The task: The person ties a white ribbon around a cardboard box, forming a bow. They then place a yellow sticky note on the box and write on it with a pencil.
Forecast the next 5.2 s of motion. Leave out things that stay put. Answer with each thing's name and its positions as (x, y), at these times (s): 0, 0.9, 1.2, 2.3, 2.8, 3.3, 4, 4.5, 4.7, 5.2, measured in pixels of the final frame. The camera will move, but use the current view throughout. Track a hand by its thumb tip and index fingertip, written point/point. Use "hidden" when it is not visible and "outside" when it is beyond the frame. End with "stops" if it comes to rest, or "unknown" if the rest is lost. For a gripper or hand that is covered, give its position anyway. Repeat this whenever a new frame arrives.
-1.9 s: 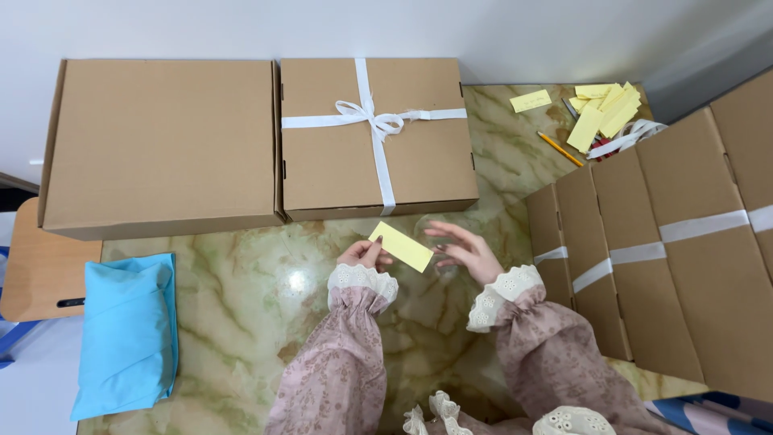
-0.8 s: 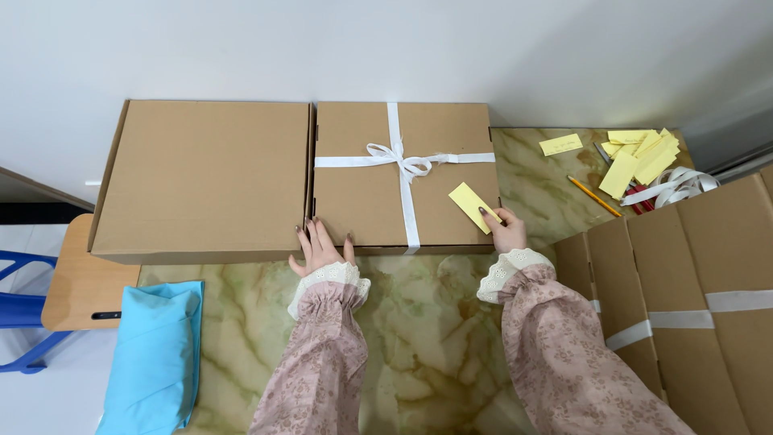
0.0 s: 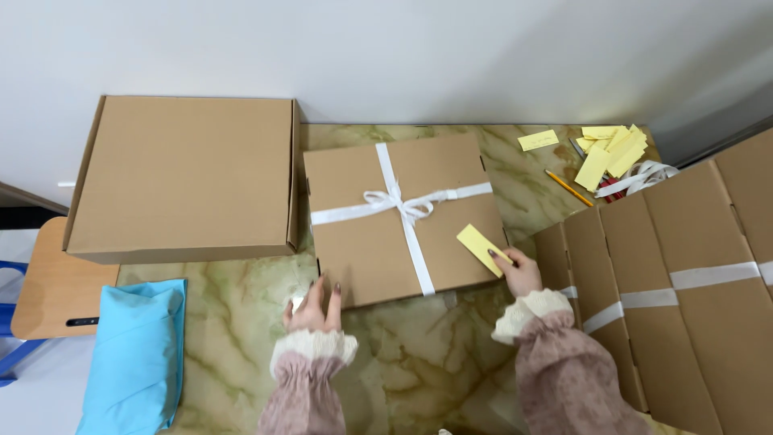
cardboard box with white ribbon bow: (402, 217) (407, 270) stops
yellow sticky note: (484, 250) (501, 280) (451, 239) (423, 230) stops
orange pencil: (569, 187) (569, 187) (569, 187) (581, 194) (524, 155) (472, 201) (514, 185) (461, 202) (447, 203) (457, 205)
left hand: (337, 291)/(325, 278) (326, 317)/(296, 304) (398, 265)/(388, 239) (422, 251)/(417, 222) (420, 254)/(415, 228) (418, 259)/(413, 233) (419, 261)/(417, 240) stops
right hand: (493, 254)/(496, 263) (513, 281)/(512, 276) (461, 238)/(463, 236) (551, 176)/(556, 169) (530, 137)/(528, 133) (474, 192)/(474, 187) (529, 195)/(510, 171) (475, 181)/(435, 191) (445, 189)/(419, 192) (433, 190)/(412, 201)

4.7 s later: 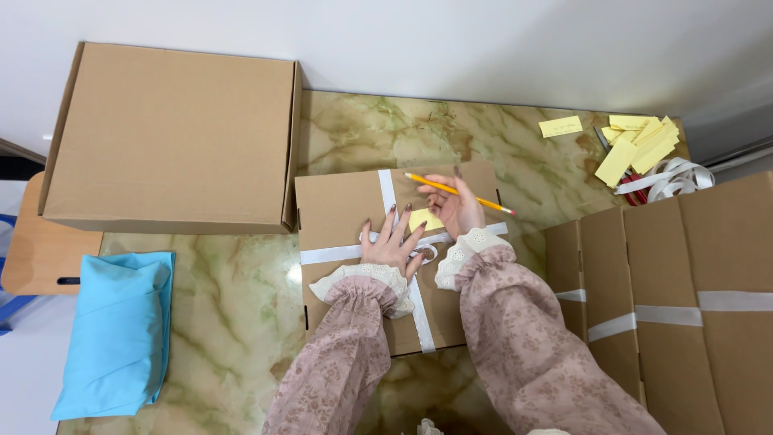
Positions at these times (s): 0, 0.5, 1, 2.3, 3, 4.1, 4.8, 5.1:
orange pencil: (459, 193) (471, 197) (468, 201) stops
right hand: (457, 176)/(429, 177) (445, 177)/(421, 187) (418, 189)/(419, 206) (414, 198)/(425, 215) (414, 197)/(425, 215) (419, 194)/(428, 216) stops

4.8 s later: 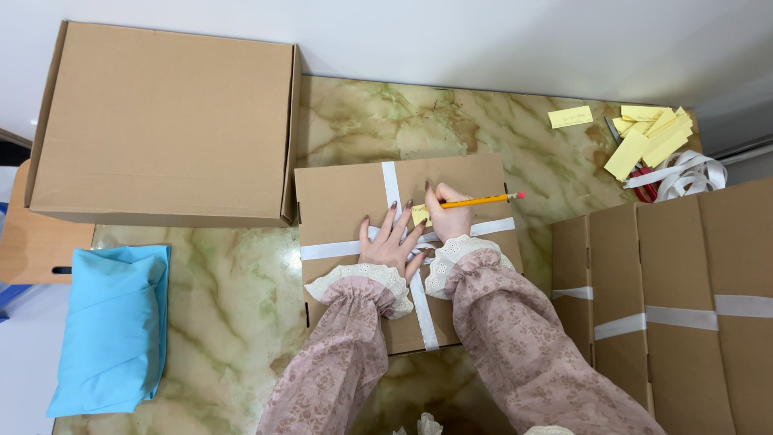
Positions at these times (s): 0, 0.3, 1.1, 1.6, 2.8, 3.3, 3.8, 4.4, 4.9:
orange pencil: (473, 202) (476, 202) (482, 200) (478, 200) (484, 200) (483, 200) (484, 197) (498, 189) (495, 197)
right hand: (427, 187)/(435, 210) (427, 187)/(435, 211) (426, 188)/(437, 209) (423, 189)/(435, 209) (437, 185)/(443, 209) (438, 185)/(443, 208) (439, 186)/(445, 208) (445, 175)/(449, 199) (438, 184)/(447, 206)

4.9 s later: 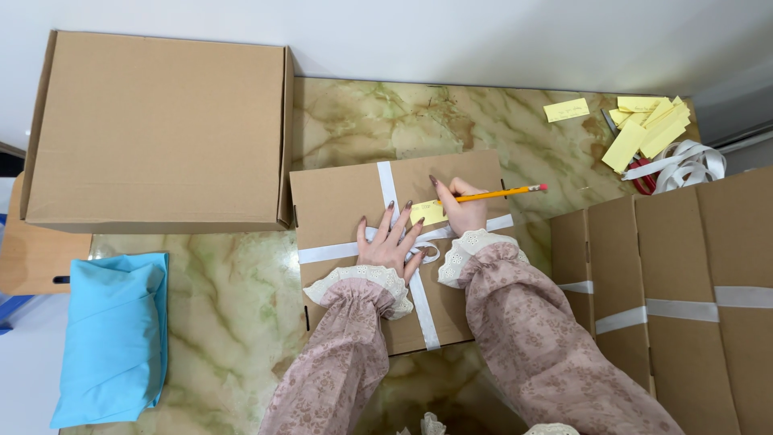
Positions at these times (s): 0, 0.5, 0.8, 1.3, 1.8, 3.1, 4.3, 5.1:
right hand: (436, 182)/(445, 204) (433, 185)/(445, 206) (435, 185)/(446, 205) (436, 183)/(447, 205) (437, 184)/(448, 205) (445, 182)/(453, 205) (450, 180)/(458, 204) (453, 179)/(461, 203)

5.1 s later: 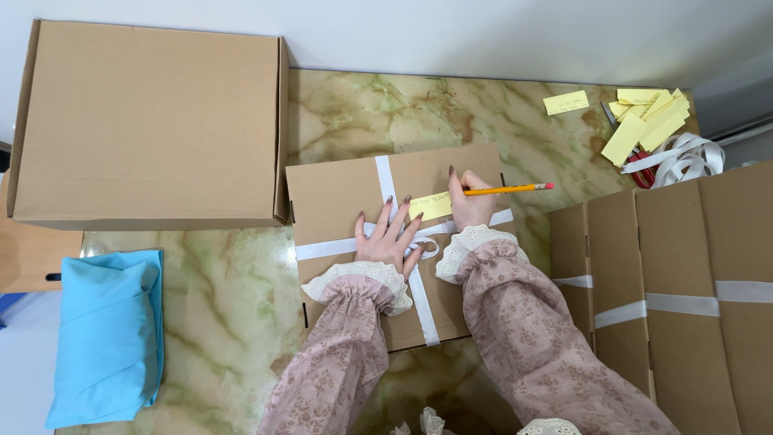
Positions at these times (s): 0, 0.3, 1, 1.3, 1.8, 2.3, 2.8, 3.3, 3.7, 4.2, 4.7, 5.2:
orange pencil: (501, 190) (502, 188) (518, 192) (478, 198) (468, 204) (469, 201) (470, 202) (472, 201) (476, 195) (491, 190) stops
right hand: (452, 173)/(459, 198) (455, 173)/(461, 198) (454, 171)/(457, 188) (417, 190)/(429, 208) (411, 198)/(423, 209) (409, 197)/(421, 210) (413, 194)/(426, 211) (419, 192)/(430, 210) (420, 190)/(431, 211) (432, 174)/(433, 199) (434, 176)/(431, 198) (433, 179)/(428, 188)

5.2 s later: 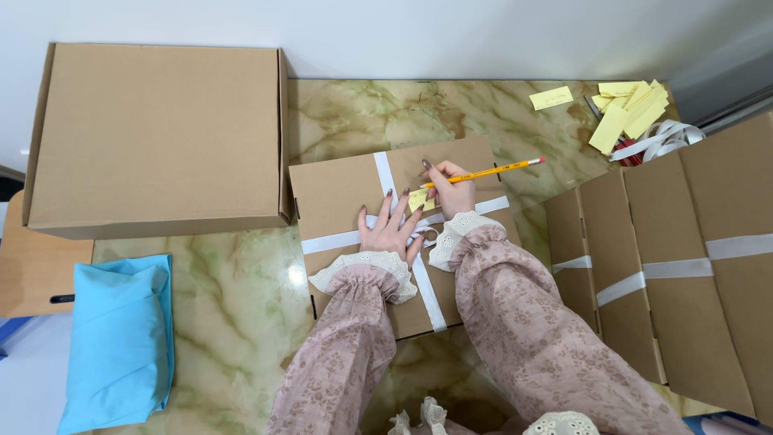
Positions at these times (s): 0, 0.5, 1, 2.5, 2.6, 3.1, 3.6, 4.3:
orange pencil: (482, 173) (480, 184) (482, 188) (470, 182) stops
right hand: (427, 166)/(424, 176) (428, 171)/(424, 169) (426, 168)/(420, 187) (418, 182)/(430, 199) (418, 181)/(431, 198) (422, 179)/(434, 197) stops

